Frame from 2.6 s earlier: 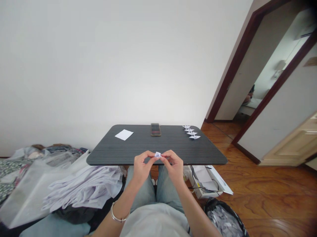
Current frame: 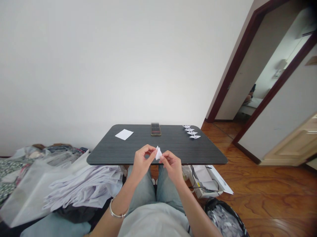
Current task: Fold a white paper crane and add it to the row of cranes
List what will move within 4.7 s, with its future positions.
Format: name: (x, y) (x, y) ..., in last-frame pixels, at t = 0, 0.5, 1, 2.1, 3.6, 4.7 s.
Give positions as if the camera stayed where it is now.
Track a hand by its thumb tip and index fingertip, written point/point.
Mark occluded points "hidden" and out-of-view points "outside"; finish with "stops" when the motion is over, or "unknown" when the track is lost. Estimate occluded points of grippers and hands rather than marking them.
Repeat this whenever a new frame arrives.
left hand: (157, 151)/(158, 154) (157, 150)/(157, 157) (157, 151)/(157, 156) (157, 151)/(158, 149) (159, 154)/(156, 150) (161, 157)/(163, 153)

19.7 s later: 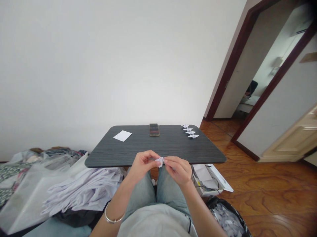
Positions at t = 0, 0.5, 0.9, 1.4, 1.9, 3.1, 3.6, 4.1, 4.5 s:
right hand: (166, 163)/(162, 165) (166, 164)/(162, 165) (165, 162)/(164, 164) (164, 162)/(163, 163) (164, 162)/(164, 164) (164, 163)/(167, 156) (164, 161)/(165, 163) (165, 157)/(162, 159) (162, 157)/(162, 159)

